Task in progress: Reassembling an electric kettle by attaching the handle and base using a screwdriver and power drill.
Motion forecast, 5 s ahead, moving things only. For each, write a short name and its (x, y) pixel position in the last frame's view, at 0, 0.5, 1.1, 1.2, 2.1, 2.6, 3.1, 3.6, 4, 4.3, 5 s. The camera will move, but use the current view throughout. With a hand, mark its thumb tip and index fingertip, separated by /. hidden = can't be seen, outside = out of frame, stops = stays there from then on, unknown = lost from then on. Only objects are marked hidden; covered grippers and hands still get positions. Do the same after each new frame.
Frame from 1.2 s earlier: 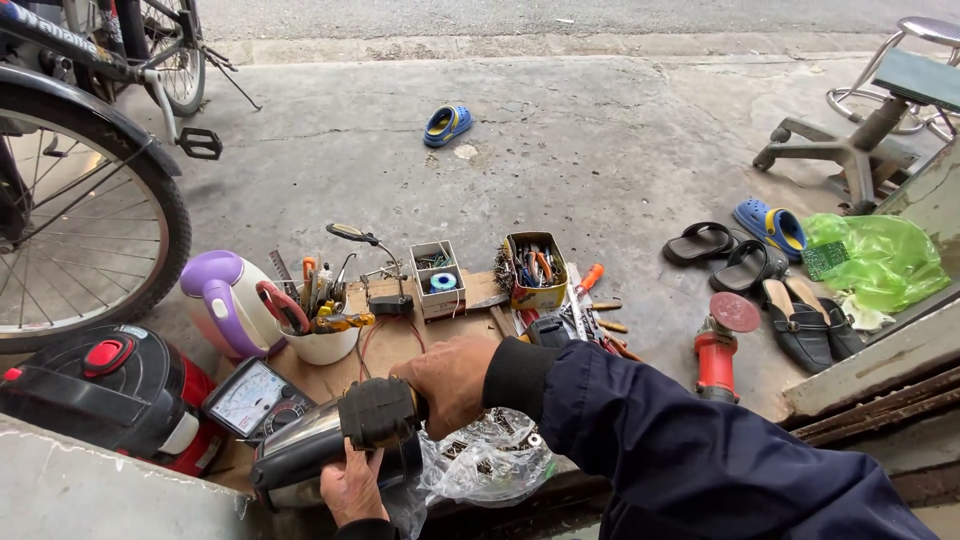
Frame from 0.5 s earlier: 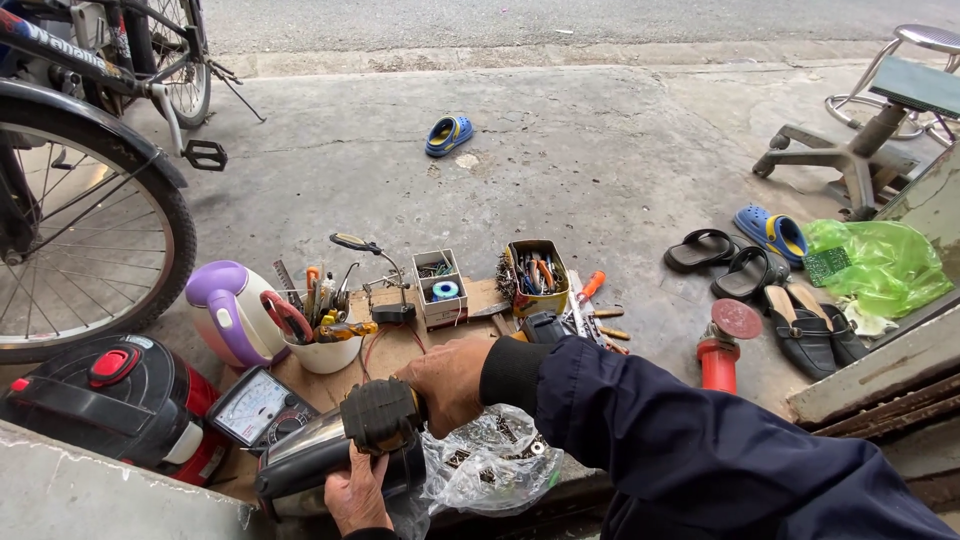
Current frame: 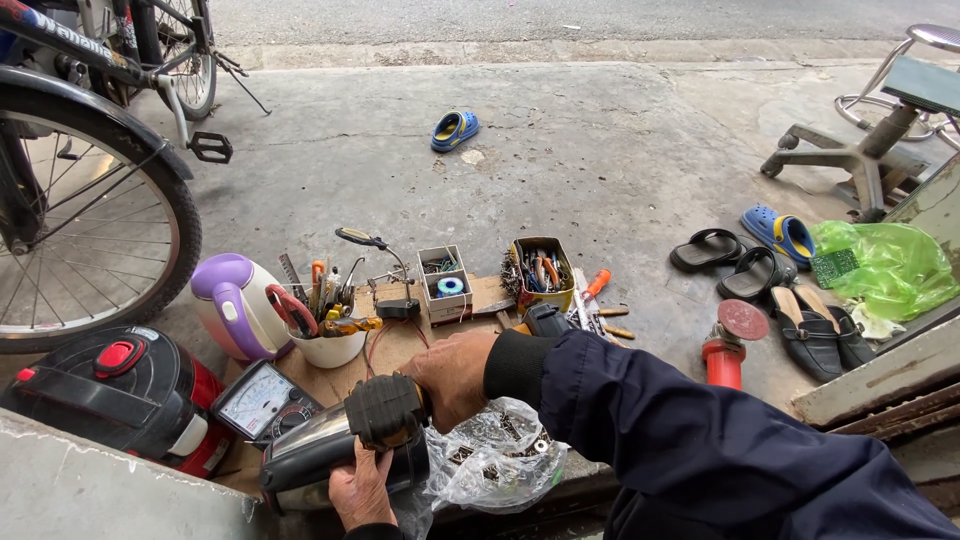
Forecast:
stainless steel kettle with black handle: (331, 455) (335, 453) (333, 454) (332, 454) (336, 451) (338, 445) (343, 437) (358, 425) (373, 412) (386, 412) (471, 338)
yellow and black cordless drill: (396, 408) (399, 412) (401, 415) (400, 415) (404, 415) (412, 409) (420, 402) (562, 280) (684, 363) (678, 367) (669, 370)
left hand: (362, 431)/(378, 442) (362, 434)/(375, 432) (364, 428)/(377, 436) (364, 429)/(375, 447) (370, 425)/(380, 433) (372, 420)/(380, 423) (383, 425)/(374, 429) (376, 410)/(389, 407) (392, 403)/(411, 410) (405, 404)/(411, 400) (536, 402)/(520, 404)
right hand: (442, 422)/(420, 406) (447, 424)/(426, 405) (449, 428)/(426, 407) (449, 427)/(424, 406) (450, 427)/(425, 406) (455, 421)/(418, 403) (442, 418)/(441, 404) (569, 333)/(557, 288) (666, 354)/(666, 356) (664, 377)/(670, 386) (537, 362)/(532, 323)

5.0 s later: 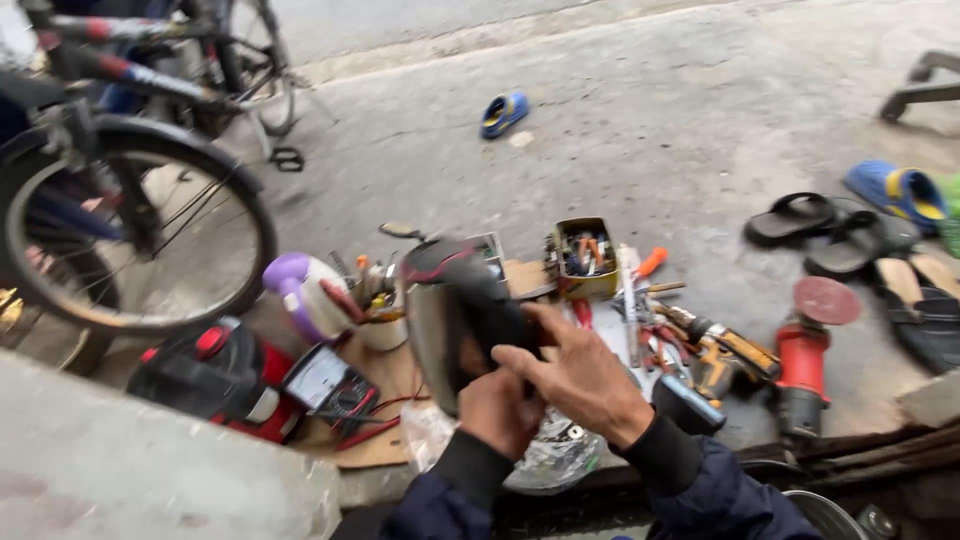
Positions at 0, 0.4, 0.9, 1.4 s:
stainless steel kettle with black handle: (462, 327) (460, 319) (449, 368) (466, 367)
left hand: (539, 390)/(526, 390) (552, 370)/(535, 354) (404, 305)/(409, 299) (413, 308)/(423, 301)
right hand: (501, 351)/(513, 313) (516, 296)/(528, 303) (514, 293)/(512, 302) (523, 291)/(524, 297)

